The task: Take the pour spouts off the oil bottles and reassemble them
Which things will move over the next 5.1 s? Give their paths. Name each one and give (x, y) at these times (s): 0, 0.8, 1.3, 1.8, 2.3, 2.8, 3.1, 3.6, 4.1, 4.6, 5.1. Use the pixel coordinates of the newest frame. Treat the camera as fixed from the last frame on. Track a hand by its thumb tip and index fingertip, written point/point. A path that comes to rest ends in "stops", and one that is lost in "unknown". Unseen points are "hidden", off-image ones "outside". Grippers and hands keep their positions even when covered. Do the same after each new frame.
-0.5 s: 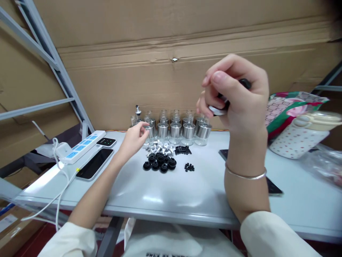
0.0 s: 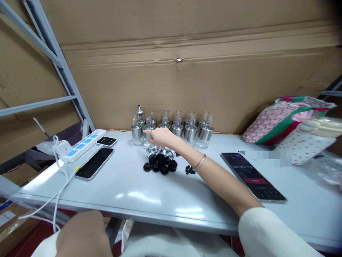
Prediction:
black screw cap: (201, 118) (179, 131) (184, 143) (181, 145) (179, 147) (191, 137) (180, 149) (169, 149) (165, 146) (165, 146) (165, 153)
silver pour spout: hidden hidden hidden hidden hidden (187, 139) (178, 148) (176, 145) (172, 145) (172, 145) (171, 148)
right hand: (149, 138)/(145, 132) (172, 135)/(171, 132) (181, 144)/(180, 144) (177, 147)/(176, 146) (176, 148)/(174, 146) (185, 136)/(185, 133) (178, 139)/(176, 137) (173, 147)/(172, 138) (173, 149)/(175, 139) (173, 149)/(176, 142) (173, 153)/(170, 142)

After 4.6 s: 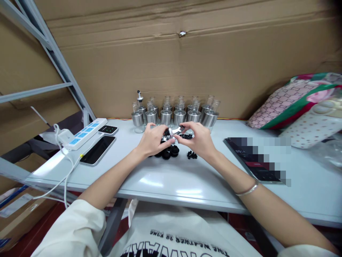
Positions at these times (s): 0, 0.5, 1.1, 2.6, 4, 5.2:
black screw cap: (167, 133) (167, 139) (168, 141) (161, 136) (161, 136) (165, 139)
silver pour spout: (174, 131) (172, 134) (173, 136) (168, 134) (168, 134) (173, 138)
small black spout lid: (182, 128) (176, 130) (178, 134) (194, 136) (193, 136) hidden
left hand: (174, 139)/(168, 134) (173, 140)/(169, 137) (179, 144)/(169, 140) (169, 137)/(162, 137) (169, 138)/(163, 136) (172, 144)/(168, 138)
right hand: (175, 135)/(179, 128) (175, 139)/(171, 128) (174, 141)/(173, 138) (195, 135)/(194, 139) (192, 137)/(193, 139) (178, 135)/(178, 138)

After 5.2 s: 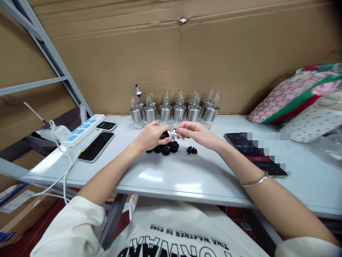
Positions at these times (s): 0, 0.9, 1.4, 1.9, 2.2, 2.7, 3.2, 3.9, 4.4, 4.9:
black screw cap: (165, 135) (170, 142) (170, 141) (170, 137) (161, 129) (163, 133) stops
tiny black spout plug: hidden (177, 132) (178, 131) (179, 130) (193, 118) (190, 130) (189, 141) (189, 143) (187, 148) (189, 148)
left hand: (172, 140)/(168, 134) (178, 153)/(173, 140) (179, 152)/(175, 139) (179, 143)/(177, 136) (171, 130)/(169, 130) (173, 138)/(168, 130) stops
right hand: (178, 130)/(177, 133) (177, 135)/(187, 141) (178, 133)/(191, 139) (176, 128)/(190, 138) (189, 116)/(195, 127) (185, 134)/(189, 134) (188, 145)/(193, 144) (188, 145)/(194, 147) (185, 147)/(193, 149) (187, 144)/(193, 148)

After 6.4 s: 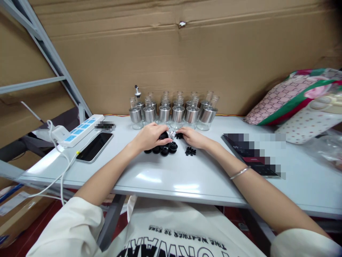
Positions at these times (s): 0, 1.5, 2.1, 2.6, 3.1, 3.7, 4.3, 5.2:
right hand: (184, 135)/(174, 134) (179, 137)/(175, 134) (187, 135)/(177, 136) (190, 136)/(181, 136) (201, 138)/(189, 133) (199, 137)/(193, 139) (195, 136)/(193, 138) (174, 136)/(175, 134)

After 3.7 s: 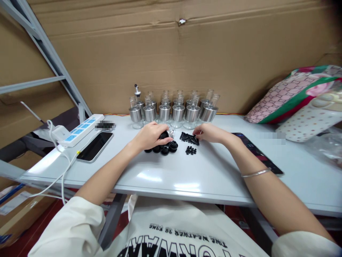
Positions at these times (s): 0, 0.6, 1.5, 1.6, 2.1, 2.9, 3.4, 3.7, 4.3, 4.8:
black screw cap: (164, 135) (164, 134) (166, 135) (167, 134) (183, 131) (183, 130) (180, 130) (177, 125) (191, 115) (180, 122)
silver pour spout: (170, 132) (170, 132) (170, 131) (169, 130) (177, 130) (176, 129) (174, 130) (170, 124) (150, 111) (155, 123)
left hand: (172, 138)/(167, 133) (173, 138)/(166, 133) (174, 138)/(168, 129) (171, 135)/(168, 129) (171, 130)/(172, 127) (168, 131)/(170, 127) (172, 133)/(168, 130) (169, 125)/(165, 124) (144, 108)/(143, 115) (155, 122)/(151, 124)
right hand: (199, 136)/(193, 138) (196, 135)/(194, 137) (174, 135)/(175, 133) (171, 140)/(174, 137) (178, 132)/(183, 138) (178, 126)/(183, 137) (175, 123)/(182, 135) (176, 120)/(182, 131) (189, 121)/(188, 119) (184, 125)/(178, 119)

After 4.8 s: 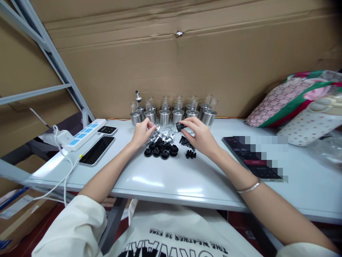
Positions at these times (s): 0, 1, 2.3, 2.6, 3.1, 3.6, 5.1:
black screw cap: (180, 126) (174, 138) (170, 144) stops
silver pour spout: (156, 128) (163, 137) hidden hidden hidden hidden hidden
left hand: (156, 127)/(152, 129) (162, 140)/(163, 139) (164, 145)/(166, 144) (163, 145)/(166, 144) (163, 144)/(166, 144) (163, 144)/(167, 144) (132, 98)/(130, 93)
right hand: (183, 130)/(178, 124) (180, 138)/(173, 138) (177, 143)/(167, 142) (177, 143)/(168, 141) (175, 141)/(167, 142) (177, 141)/(168, 143) (187, 125)/(181, 122)

